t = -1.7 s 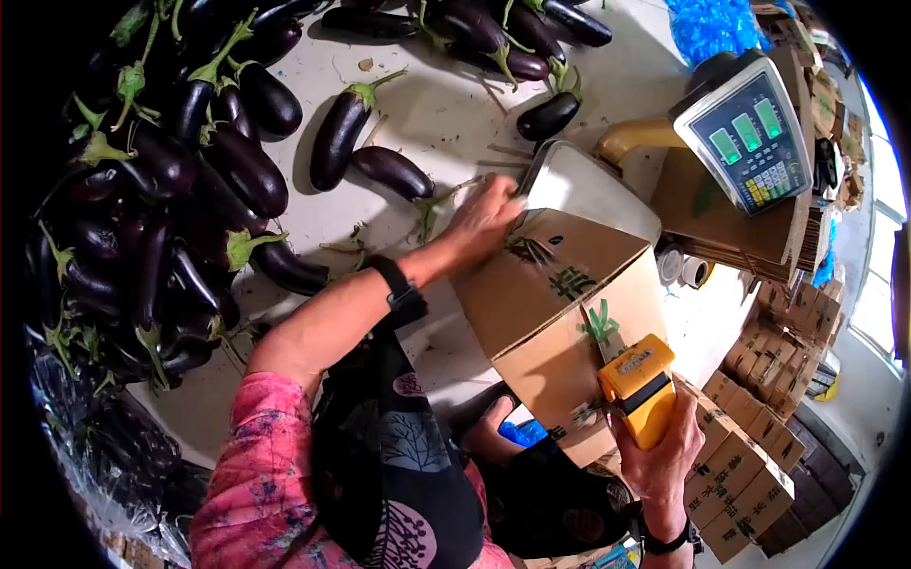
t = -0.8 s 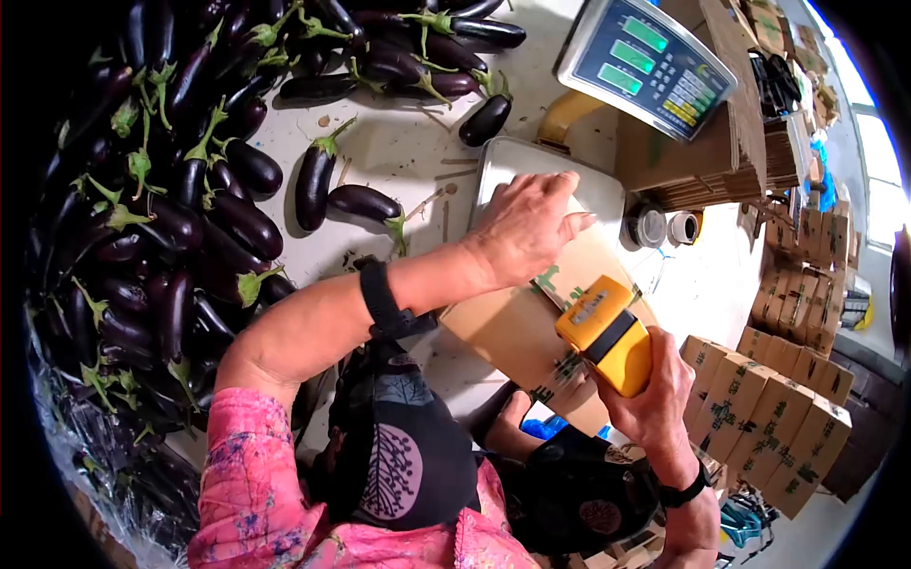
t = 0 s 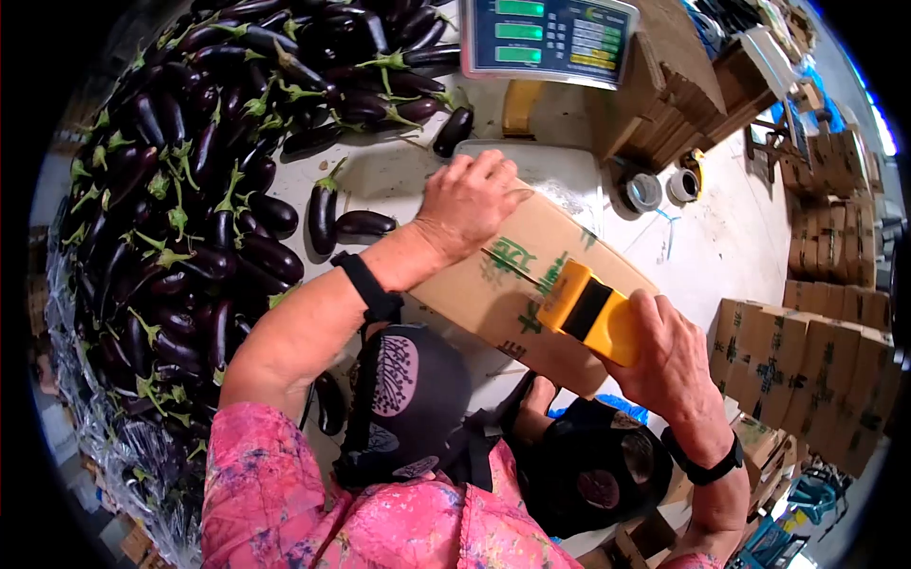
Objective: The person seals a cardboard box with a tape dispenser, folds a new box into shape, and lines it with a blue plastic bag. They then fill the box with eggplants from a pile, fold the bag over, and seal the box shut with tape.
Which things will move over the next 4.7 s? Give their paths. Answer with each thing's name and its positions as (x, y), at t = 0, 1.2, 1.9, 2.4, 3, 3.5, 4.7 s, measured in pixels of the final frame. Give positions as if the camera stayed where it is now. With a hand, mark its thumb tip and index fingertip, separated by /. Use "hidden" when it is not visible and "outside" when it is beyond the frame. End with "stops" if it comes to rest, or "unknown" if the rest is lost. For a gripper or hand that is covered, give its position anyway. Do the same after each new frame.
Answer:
cardboard box with green print: (527, 292) (604, 311) (640, 329) (672, 345) (667, 355) (617, 322) (554, 282)
yellow tape dispenser: (588, 313) (600, 350) (600, 345) (594, 351) (601, 340) (591, 383) (591, 383)
left hand: (517, 196)/(511, 168) (541, 231)/(556, 188) (619, 317)/(651, 276) (619, 312)/(651, 274) (620, 310)/(647, 272) (495, 159)/(485, 118) (452, 179)/(476, 188)
right hand: (612, 349)/(636, 312) (599, 359)/(621, 340) (609, 358)/(631, 342) (610, 377)/(625, 363) (599, 365)/(621, 356) (640, 286)/(639, 265) (643, 274)/(630, 262)

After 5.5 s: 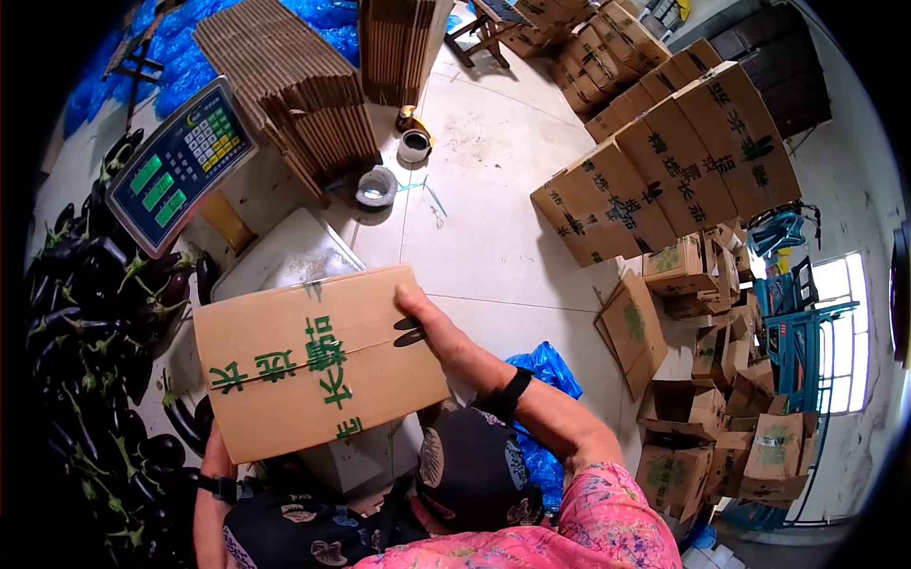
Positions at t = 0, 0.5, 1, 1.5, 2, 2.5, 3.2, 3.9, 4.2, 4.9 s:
cardboard box with green print: (322, 363) (505, 276) (559, 249) (557, 249) (556, 245) (534, 262) stops
cardboard box marked 5+: hidden hidden hidden hidden hidden hidden (337, 48) (361, 83) (365, 77) (393, 68)
left hand: (205, 378)/(224, 366) (423, 219)/(438, 241) (491, 295)/(468, 279) (549, 281)/(539, 256) (394, 199)/(394, 178) (344, 295)/(348, 276) (319, 302)/(325, 287) (344, 313)/(350, 301) (326, 324)/(332, 309) (334, 324)/(340, 309)
right hand: (399, 288)/(379, 285) (611, 266)/(574, 265) (541, 301)/(579, 274) (557, 302)/(597, 297) (543, 272)/(551, 259) (341, 96)/(365, 60) (362, 83)/(363, 52) (391, 108)/(399, 98) (412, 99)/(413, 96) (457, 104)/(464, 111)

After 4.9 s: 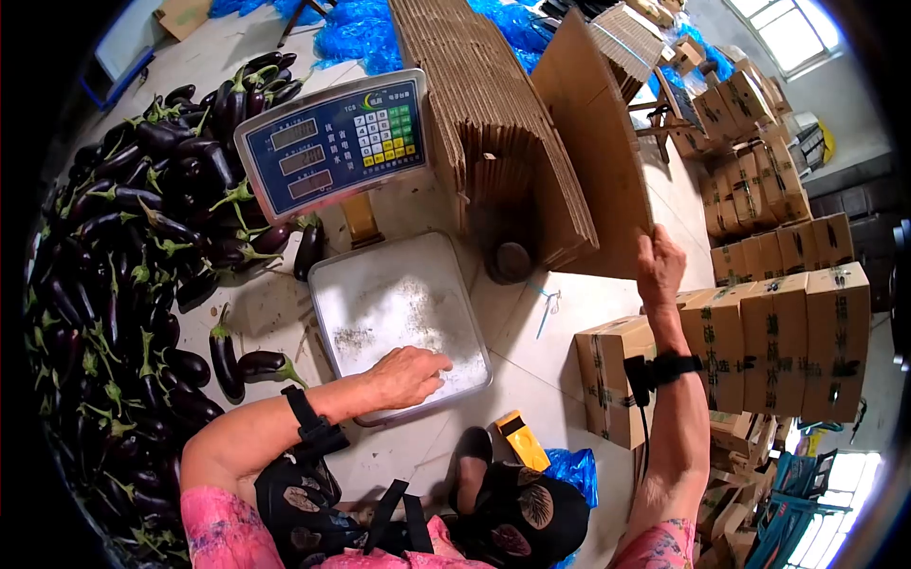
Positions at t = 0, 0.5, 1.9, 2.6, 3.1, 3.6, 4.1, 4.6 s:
cardboard box marked 5+: (598, 156) (795, 322) (410, 460) (369, 450) (362, 430) (355, 438) (366, 428) (367, 427)
left hand: (436, 383)/(446, 369) (390, 418)/(408, 388) (204, 383)/(210, 285) (297, 431)/(306, 399) (229, 462)/(252, 420) (211, 419)/(206, 338) (194, 385)/(230, 338) (233, 364)/(272, 335)
right hand: (642, 231)/(644, 239) (773, 562)/(791, 530) (553, 525)/(555, 508) outside/(455, 528) (344, 488)/(300, 463) (430, 444)/(396, 448) (408, 518)/(414, 428) (401, 518)/(389, 436)

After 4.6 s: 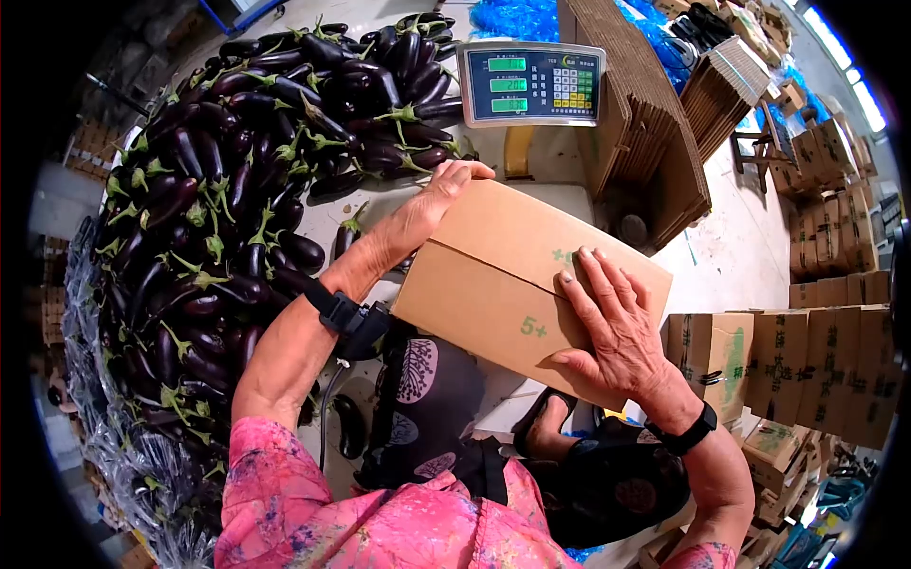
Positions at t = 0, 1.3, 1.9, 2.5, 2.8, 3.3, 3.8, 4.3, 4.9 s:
yellow tape dispenser: hidden (609, 392) (706, 371) (640, 294) (624, 300) (589, 282) (583, 276) (553, 269) (565, 272)
cardboard box marked 5+: (530, 287) (516, 300) (532, 303) (536, 299) (545, 305) (545, 305) (545, 305) (545, 305) (558, 312)
left hand: (465, 173)/(488, 177) (511, 186)/(508, 184) (518, 193)/(520, 183) (508, 190)/(512, 175) (531, 199)/(538, 199) (527, 226)/(522, 243) (385, 177)/(393, 187) (411, 208)/(408, 218) (467, 267)/(468, 265)
right hand: (551, 363)/(569, 275) (597, 401)/(623, 390) (705, 371)/(711, 357) (605, 344)/(637, 269) (596, 339)/(630, 272) (580, 334)/(605, 264) (569, 329)/(612, 276) (553, 308)/(582, 262) (546, 303)/(577, 259)

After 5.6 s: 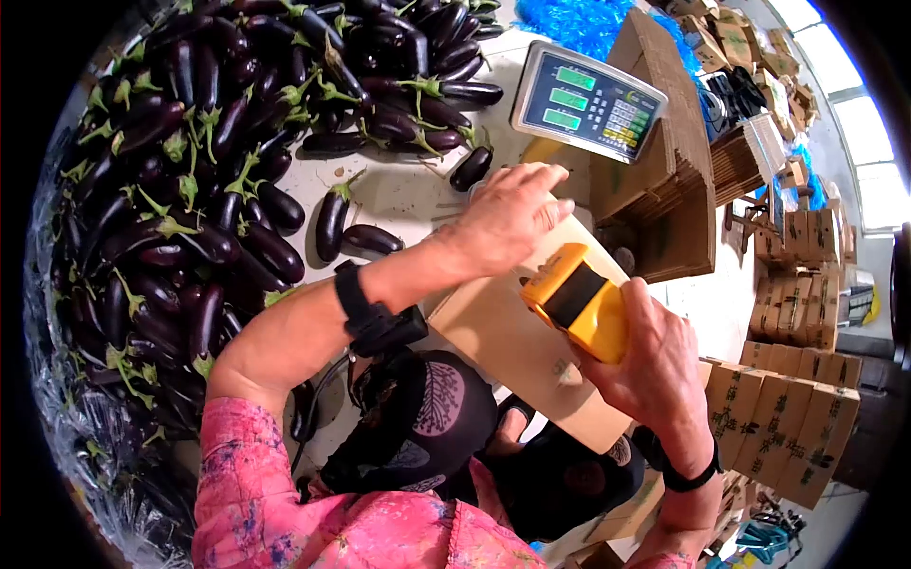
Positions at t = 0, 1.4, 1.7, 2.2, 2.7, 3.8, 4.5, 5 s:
yellow tape dispenser: (578, 300) (612, 405) (612, 413) (640, 399) (604, 432) stops
cardboard box marked 5+: (527, 341) (582, 353) (578, 352) (580, 352) (590, 349) (666, 382) (565, 337) (524, 321)
left hand: (565, 208)/(556, 171) (570, 219)/(568, 190) (569, 220)/(565, 188) (568, 217)/(565, 187) (577, 217)/(569, 192) (566, 221)/(542, 193) (530, 259)/(532, 246) (471, 254)/(466, 269)
right hand: (586, 345)/(624, 313) (603, 418)/(625, 399) (602, 429)/(624, 417) (602, 389)/(605, 382) (649, 367)/(643, 351) (596, 455)/(605, 447) (645, 355)/(624, 357) (579, 319)/(554, 317)

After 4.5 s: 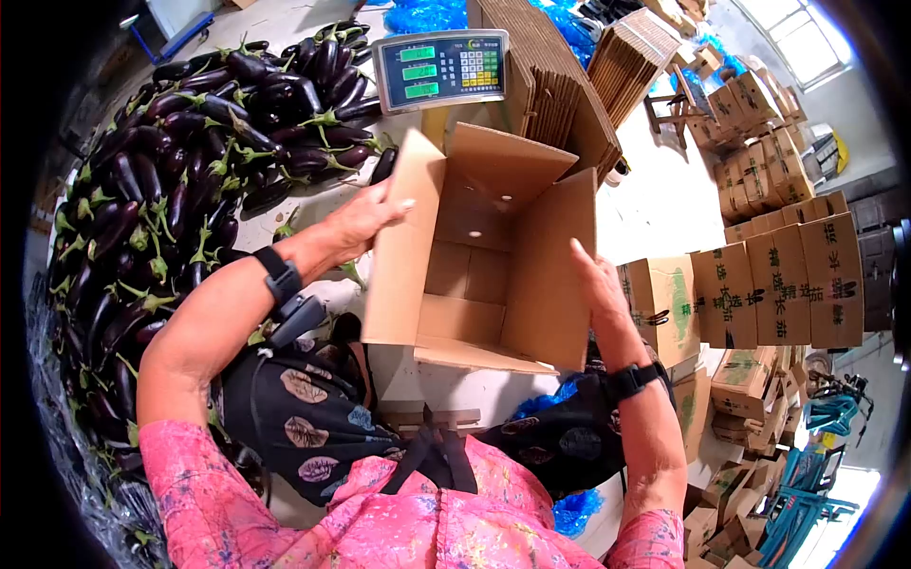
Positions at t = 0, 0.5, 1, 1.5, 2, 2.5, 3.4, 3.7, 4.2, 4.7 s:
cardboard box marked 5+: (481, 253) (469, 274) (470, 272) (491, 263) (510, 272) (476, 296) stops
blue plastic bag: (607, 407) (607, 407) (607, 407) (607, 407) (607, 407) (614, 444) (695, 358) (622, 231) (407, 180) (394, 237)
left hand: (413, 195)/(420, 191) (401, 235)/(407, 253) (364, 187)/(369, 175) (470, 403)/(495, 382) (496, 412)/(519, 384) (613, 466)/(654, 433) (759, 345)/(741, 356) (640, 140)/(583, 114) (280, 145)/(300, 162) (295, 234)/(298, 239)
right hand: (573, 243)/(560, 257) (514, 249)/(498, 260) (667, 290)/(663, 283) (600, 440)/(616, 440) (577, 488)/(600, 486) (627, 467)/(623, 470) (691, 445)/(708, 429) (707, 361)/(698, 353) (537, 256)/(534, 259) (476, 309)/(481, 303)

